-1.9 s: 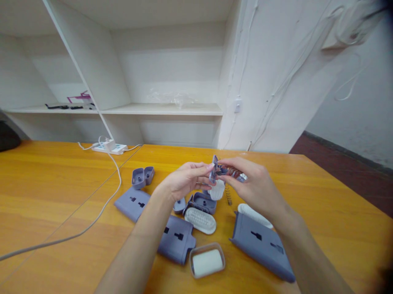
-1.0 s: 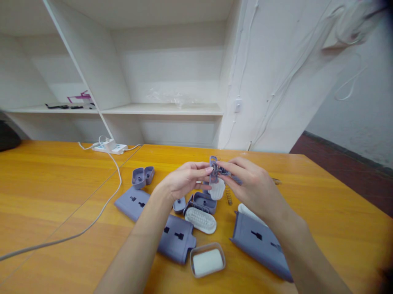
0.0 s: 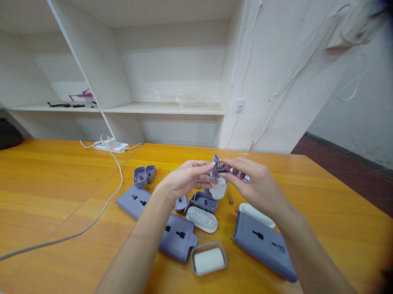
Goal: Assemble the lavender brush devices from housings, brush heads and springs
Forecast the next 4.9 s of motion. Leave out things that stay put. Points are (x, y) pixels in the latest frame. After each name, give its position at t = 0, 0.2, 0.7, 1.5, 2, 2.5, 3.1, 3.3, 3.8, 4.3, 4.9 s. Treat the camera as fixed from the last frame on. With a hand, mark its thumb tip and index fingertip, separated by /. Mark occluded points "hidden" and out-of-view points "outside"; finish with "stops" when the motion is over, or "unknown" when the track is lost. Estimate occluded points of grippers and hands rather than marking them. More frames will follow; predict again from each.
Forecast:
small lavender plastic plate: (215, 167) (216, 169) (216, 170) (217, 172) (216, 172) (210, 167) (212, 176) (211, 176) (212, 173) (196, 163) (198, 165)
long metal coil spring: (234, 172) (234, 173) (233, 173) (229, 172) (239, 148) (237, 156) (237, 160) (238, 160) (238, 154) (202, 136) (206, 138)
lavender housing with white brush head: (218, 188) (218, 188) (218, 188) (218, 188) (218, 188) (218, 188) (218, 188) (218, 188) (218, 188) (215, 181) (220, 177)
left hand: (215, 164)/(219, 172) (216, 164)/(221, 171) (216, 163)/(220, 174) (218, 171)/(220, 162) (217, 169)/(213, 162) (217, 169)/(213, 159) (212, 166)/(210, 165) (210, 165)/(209, 166) (215, 173)/(212, 164) (191, 158)/(187, 153) (194, 160)/(189, 154)
right hand: (223, 174)/(218, 163) (222, 175)/(217, 164) (226, 176)/(220, 168) (226, 177)/(217, 168) (227, 172)/(215, 160) (216, 166)/(215, 161) (216, 171)/(212, 167) (215, 171)/(214, 166) (216, 170)/(215, 161) (209, 186)/(210, 167) (219, 179)/(216, 163)

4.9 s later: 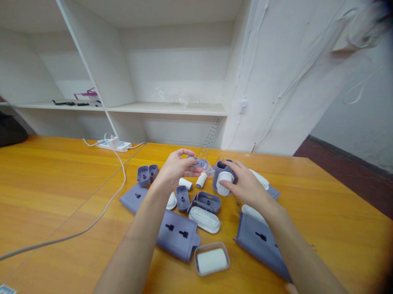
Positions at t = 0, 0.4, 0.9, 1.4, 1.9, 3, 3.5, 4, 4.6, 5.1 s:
small lavender plastic plate: (202, 166) (206, 168) (219, 176) (219, 177) (221, 174) (223, 173) stops
long metal coil spring: (211, 139) (218, 144) (227, 148) (234, 151) (229, 150) (245, 151) (250, 150) stops
left hand: (198, 161)/(194, 154) (205, 165)/(199, 157) (217, 173)/(215, 166) (217, 173)/(220, 168) (220, 176)/(224, 169) (224, 170)/(222, 165) (225, 174)/(221, 164) stops
right hand: (222, 180)/(220, 163) (220, 180)/(221, 161) (221, 170)/(221, 163) (222, 172)/(224, 166) (224, 171)/(223, 163) (225, 168)/(227, 163) (228, 166)/(232, 162) stops

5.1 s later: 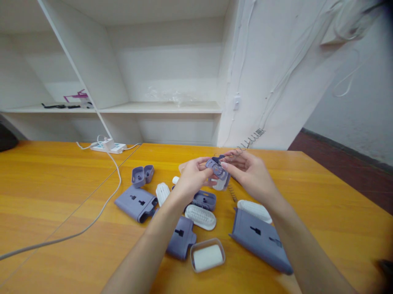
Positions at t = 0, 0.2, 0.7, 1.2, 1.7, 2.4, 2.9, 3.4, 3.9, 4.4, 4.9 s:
long metal coil spring: (243, 146) (243, 145) (239, 146) (236, 148) (236, 148) (238, 150) (227, 147) (237, 156) stops
left hand: (218, 170)/(216, 161) (217, 168)/(212, 160) (219, 172)/(216, 160) (220, 171)/(218, 160) (223, 171)/(220, 163) (220, 169)/(215, 159) (214, 177)/(217, 165) stops
right hand: (222, 163)/(225, 157) (223, 164)/(225, 157) (220, 165)/(222, 159) (219, 167)/(221, 161) (220, 166)/(221, 162) (219, 168)/(222, 162) (218, 180)/(215, 157) (217, 178)/(215, 170) (217, 177)/(215, 170) (217, 175)/(215, 167) (217, 182)/(216, 169)

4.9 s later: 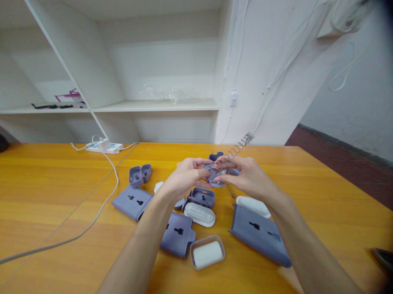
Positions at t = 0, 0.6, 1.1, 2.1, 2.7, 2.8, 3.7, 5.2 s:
long metal coil spring: (235, 150) (230, 150) (232, 148) (209, 145) (212, 143) (212, 149) (211, 148) (202, 139)
left hand: (213, 173)/(216, 163) (213, 174)/(219, 164) (215, 175)/(219, 163) (211, 171)/(214, 157) (209, 175)/(214, 163) (210, 174)/(214, 163) (210, 172)/(214, 161) (209, 166)/(212, 158)
right hand: (215, 179)/(213, 166) (216, 176)/(210, 165) (214, 173)/(210, 162) (215, 167)/(215, 163) (212, 175)/(214, 173) (213, 174)/(216, 174) (213, 173)/(212, 170) (215, 169)/(211, 164)

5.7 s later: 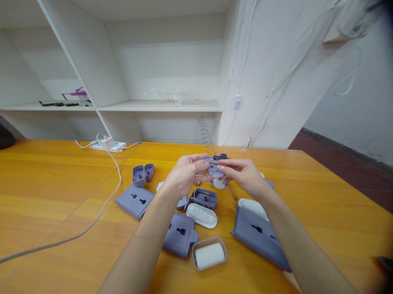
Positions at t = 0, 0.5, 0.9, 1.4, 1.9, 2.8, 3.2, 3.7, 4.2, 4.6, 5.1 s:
long metal coil spring: (206, 138) (215, 137) (210, 140) (216, 139) (215, 139) (222, 134) (218, 135) (213, 136) (214, 136) (219, 137) (219, 141)
left hand: (212, 163)/(211, 156) (214, 166)/(213, 158) (214, 169)/(214, 159) (216, 169)/(217, 159) (223, 173)/(221, 159) (225, 170)/(217, 155) (225, 169)/(215, 155) (220, 170)/(214, 158) (222, 169)/(216, 158) (222, 173)/(215, 159) (223, 181)/(217, 165)
right hand: (219, 168)/(213, 163) (217, 171)/(213, 170) (218, 171)/(215, 170) (220, 172)/(218, 175) (222, 172)/(221, 174) (222, 171)/(218, 164) (219, 166)/(218, 159) (218, 171)/(216, 163) (217, 167)/(215, 162) (217, 170)/(219, 174) (218, 177)/(222, 180)

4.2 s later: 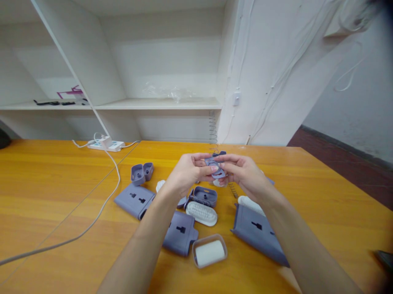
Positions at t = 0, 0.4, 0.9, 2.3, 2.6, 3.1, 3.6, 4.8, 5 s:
long metal coil spring: (213, 134) (218, 135) (219, 139) (221, 141) (219, 139) (222, 135) (220, 132) (227, 135) (225, 136)
left hand: (222, 167)/(215, 156) (222, 171)/(214, 157) (222, 180)/(217, 163) (219, 179)/(221, 166) (218, 174)/(219, 162) (218, 173)/(219, 157) (221, 165)/(216, 153) (222, 174)/(221, 155) (220, 173)/(218, 155)
right hand: (217, 166)/(215, 160) (217, 168)/(219, 172) (218, 176)/(221, 178) (216, 173)/(210, 163) (221, 172)/(215, 162) (221, 174)/(212, 158) (220, 167)/(214, 157) (221, 170)/(217, 159) (220, 170)/(214, 160)

